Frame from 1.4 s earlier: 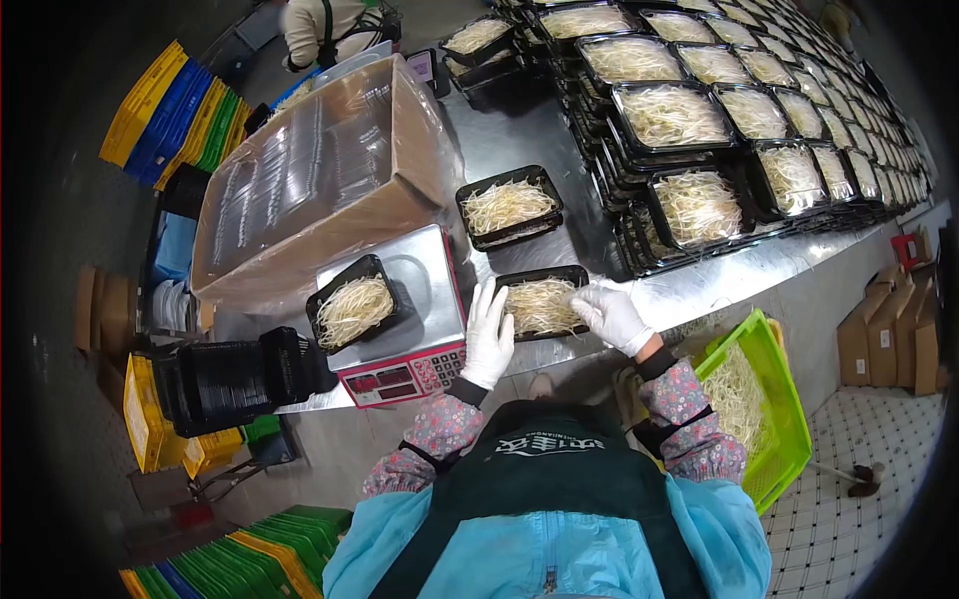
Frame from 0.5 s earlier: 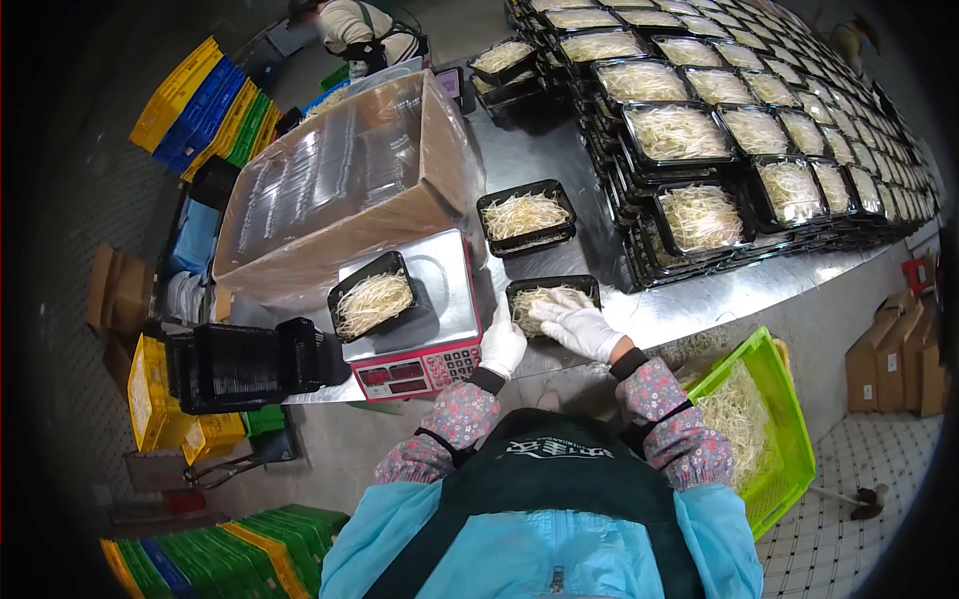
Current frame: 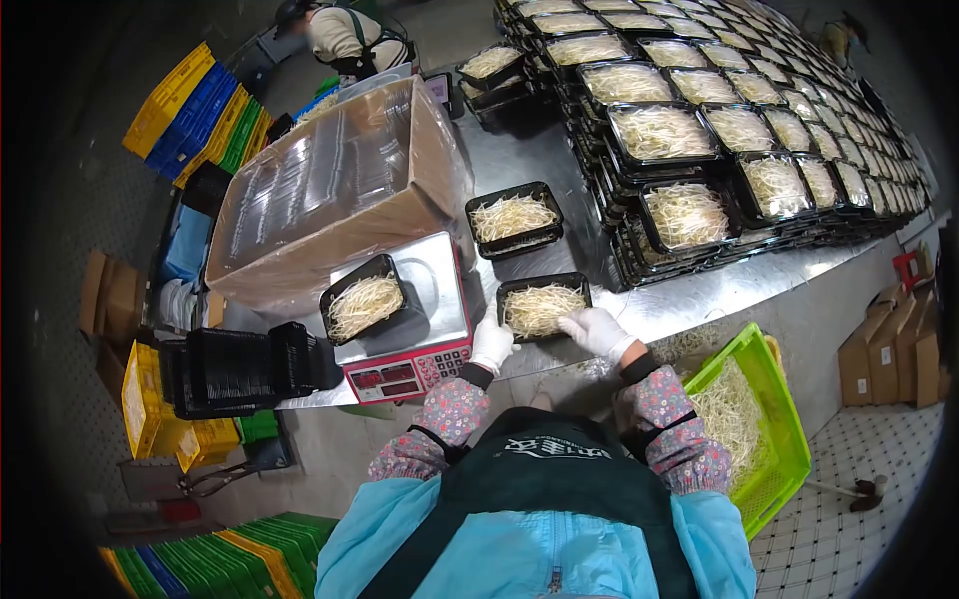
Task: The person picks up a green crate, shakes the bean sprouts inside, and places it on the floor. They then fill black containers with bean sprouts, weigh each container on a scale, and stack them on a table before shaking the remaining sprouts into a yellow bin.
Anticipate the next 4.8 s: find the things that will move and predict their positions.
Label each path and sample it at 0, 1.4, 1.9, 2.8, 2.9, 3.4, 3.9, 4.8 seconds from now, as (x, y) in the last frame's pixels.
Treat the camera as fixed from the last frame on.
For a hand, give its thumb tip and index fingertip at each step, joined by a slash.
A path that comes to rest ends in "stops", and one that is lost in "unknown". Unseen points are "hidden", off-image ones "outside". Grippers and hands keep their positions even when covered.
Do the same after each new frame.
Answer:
black plastic tray: (544, 308) (513, 210) stops
black plastic tray: hidden (278, 350) (240, 333) (568, 299) stops
left hand: (504, 329)/(495, 297) (289, 341)/(275, 342) (255, 354)/(249, 356) (691, 431)/(720, 405) (698, 446)/(732, 423) (683, 438)/(706, 431) (728, 415)/(756, 399) (715, 455)/(707, 427)
right hand: (562, 324)/(567, 325) (614, 320)/(604, 324) (623, 341)/(616, 344) (726, 504)/(738, 502) (730, 500)/(747, 497) (703, 464)/(714, 447) (742, 435)/(765, 417) (724, 462)/(743, 448)

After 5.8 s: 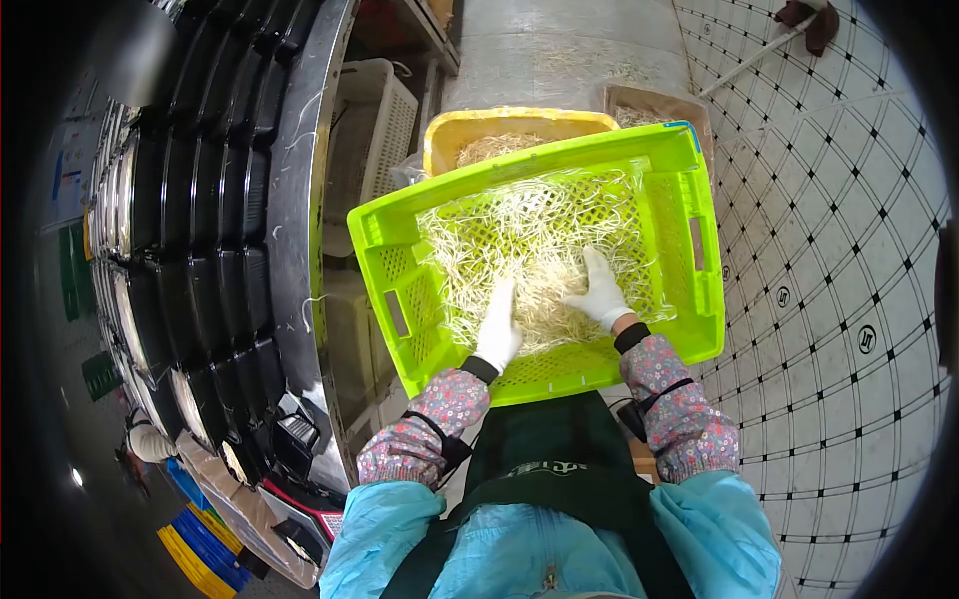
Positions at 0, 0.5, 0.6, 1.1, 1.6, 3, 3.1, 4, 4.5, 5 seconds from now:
handful of bean sprouts: (545, 292) (543, 283) (546, 275) (443, 348) (267, 471) (288, 454) stops
left hand: (511, 321)/(518, 282) (508, 340)/(503, 316) (487, 367)/(483, 340) (346, 493)/(327, 484) (293, 479)/(296, 469) (292, 463)/(276, 453) (281, 473)/(265, 465) (518, 351)/(509, 327) (518, 337)/(519, 333) (456, 255)/(428, 245)
right hand: (565, 303)/(586, 251) (555, 294)/(560, 267) (550, 295)/(549, 266) (427, 386)/(409, 355) (275, 491)/(251, 475) (281, 472)/(267, 455) (286, 477)/(270, 462) (591, 340)/(603, 302) (595, 310)/(594, 306) (497, 212)/(529, 174)

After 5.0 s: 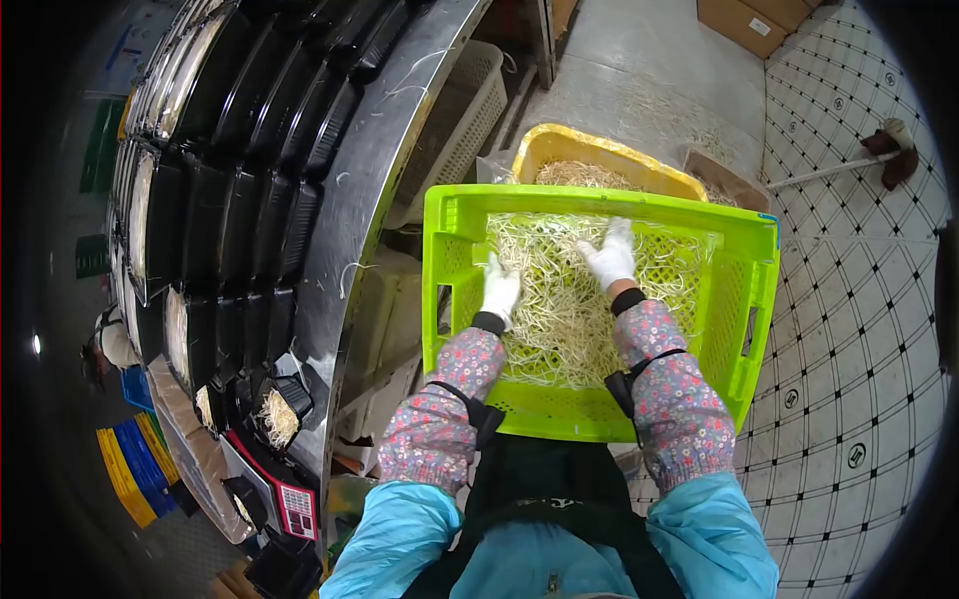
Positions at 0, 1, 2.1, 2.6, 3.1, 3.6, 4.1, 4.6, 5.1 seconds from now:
black plastic tray: (279, 413) (279, 413) (275, 424) (282, 417) (286, 417) (285, 416) (184, 416) (192, 409) (192, 409)
black plastic tray: hidden hidden hidden hidden hidden hidden hidden (251, 579) (278, 546)
handful of bean sprouts: (554, 277) (356, 364) (271, 428) hidden hidden hidden hidden hidden hidden
left hand: (518, 269)/(490, 248) (333, 480)/(336, 458) (276, 438)/(257, 422) (286, 433)/(262, 412) (280, 446)/(265, 434) (282, 449)/(277, 431) (196, 447)/(188, 436) (211, 511)/(208, 508) (295, 549)/(293, 548)
right hand: (577, 241)/(616, 214) (356, 375)/(352, 347) (281, 442)/(266, 424) (278, 413)/(274, 392) (295, 429)/(300, 421) (273, 419)/(279, 415) (208, 481)/(212, 477) (265, 447)/(271, 447) (276, 444)/(284, 445)

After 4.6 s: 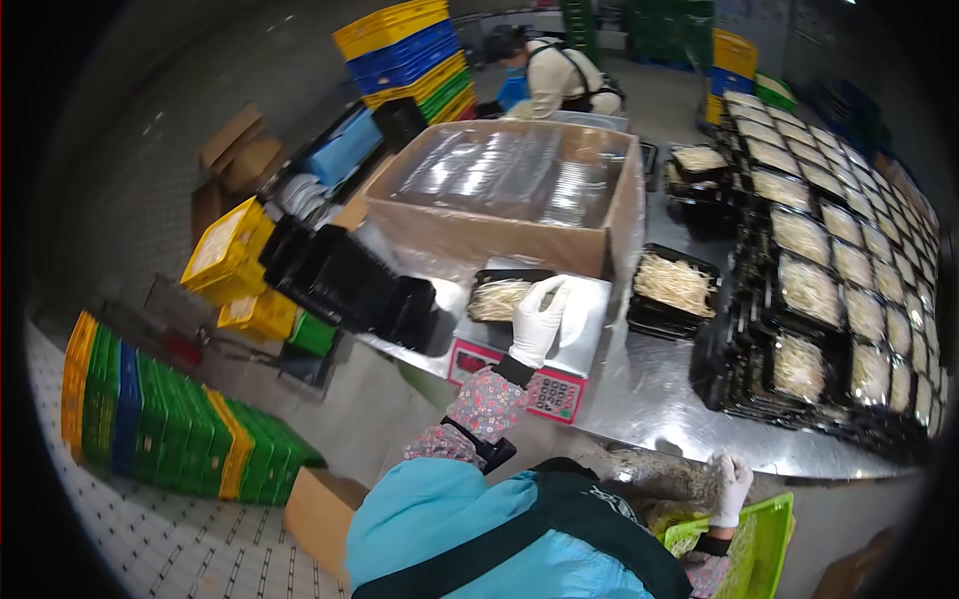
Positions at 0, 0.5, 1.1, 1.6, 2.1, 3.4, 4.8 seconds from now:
green plastic crate: (745, 551) (745, 551) (745, 551) (719, 598) outside outside outside
black plastic tray: (411, 311) (410, 306) (683, 403) stops
left hand: (565, 293)/(562, 281) (410, 331)/(407, 327) (650, 422)/(659, 422) (717, 524)/(721, 493) (732, 590)/(725, 579) (764, 595)/(754, 590) (771, 554)/(760, 553)
right hand: (724, 457)/(720, 459) (705, 450)/(703, 456) (699, 532)/(701, 534) outside outside unknown

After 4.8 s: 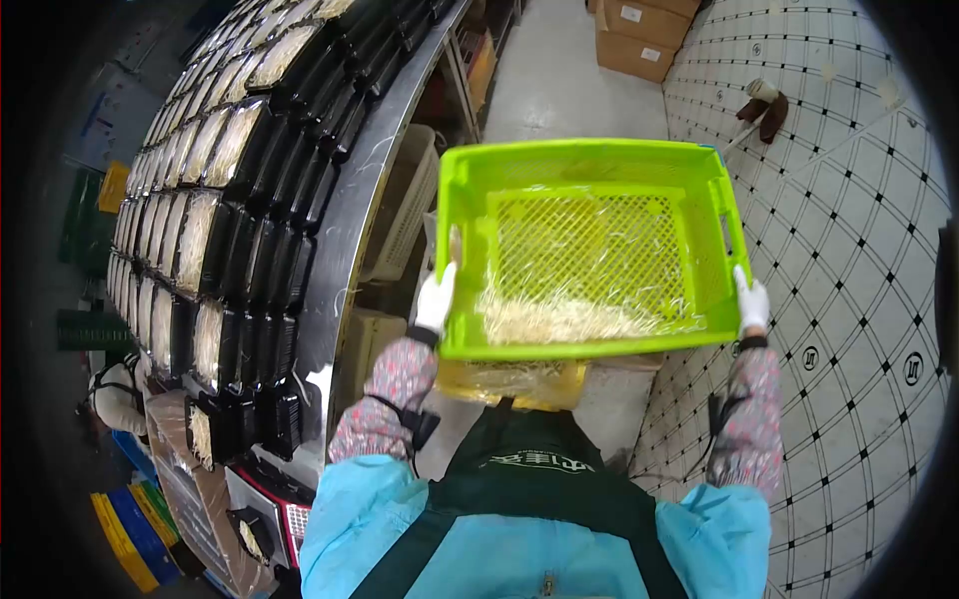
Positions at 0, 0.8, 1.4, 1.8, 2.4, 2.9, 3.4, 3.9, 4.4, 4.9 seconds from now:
green plastic crate: (589, 250) (519, 314) stops
black plastic tray: (280, 418) (280, 418) (280, 418) (280, 418) (280, 418) (280, 428) (309, 441) (477, 348) (436, 363) (420, 379)
handful of bean sprouts: hidden hidden (499, 313) (506, 317) (506, 319) (490, 319) (495, 330) (471, 333) (437, 362) (420, 377)
left hand: (450, 268)/(456, 277) (419, 353)/(396, 331) (486, 328)/(474, 296) (513, 341)/(496, 320) (313, 439)/(331, 434) (267, 452)/(291, 460) (307, 463)/(305, 465) (446, 359)/(451, 351) (413, 388)/(419, 384) (396, 404)/(403, 398)
right hand: (737, 269)/(740, 283) (646, 322)/(668, 304) (522, 337)/(528, 303) (520, 332)/(530, 308) (519, 325)/(524, 305) (492, 337)/(479, 294) (514, 334)/(499, 320) (485, 345)/(469, 319) (526, 368)/(537, 338) (510, 366)/(495, 360)

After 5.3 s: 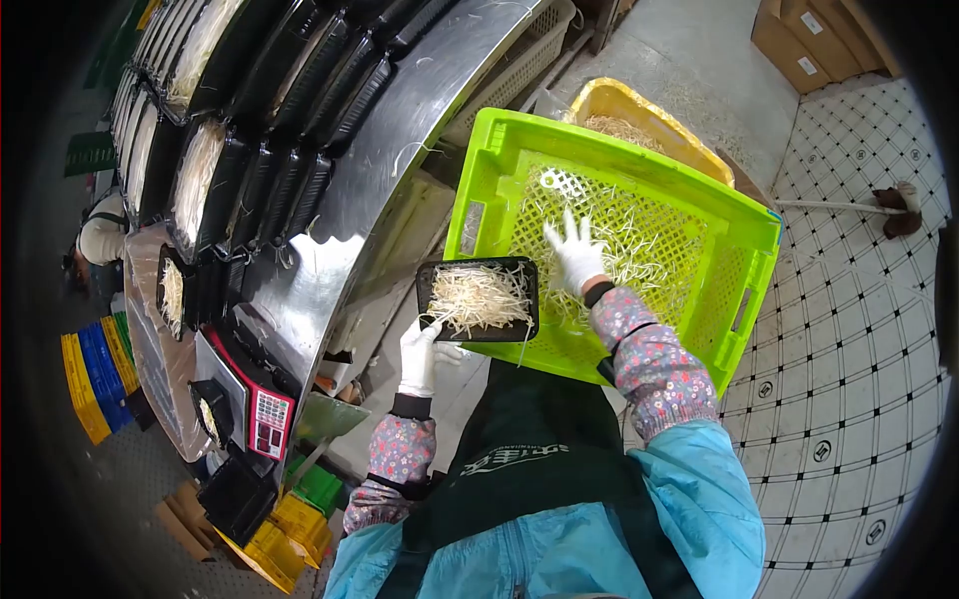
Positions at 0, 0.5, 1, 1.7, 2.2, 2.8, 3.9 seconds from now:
black plastic tray: (478, 299) (514, 292) (552, 284) (576, 293) (495, 276) (438, 298) (552, 300)
handful of bean sprouts: (478, 297) (512, 291) (551, 281) (554, 286) (496, 275) (439, 295) (551, 300)
left hand: (436, 323)/(445, 315) (465, 309)/(475, 301) (509, 297)/(512, 285) (527, 304)/(531, 288) (452, 301)/(451, 285) (409, 334)/(407, 317) (510, 317)/(513, 301)
right hand: (561, 277)/(549, 225) (648, 260)/(649, 239) (634, 285)/(633, 250) (570, 294)/(569, 269) (670, 265)/(682, 250) (590, 206)/(608, 175) (681, 299)/(679, 278)

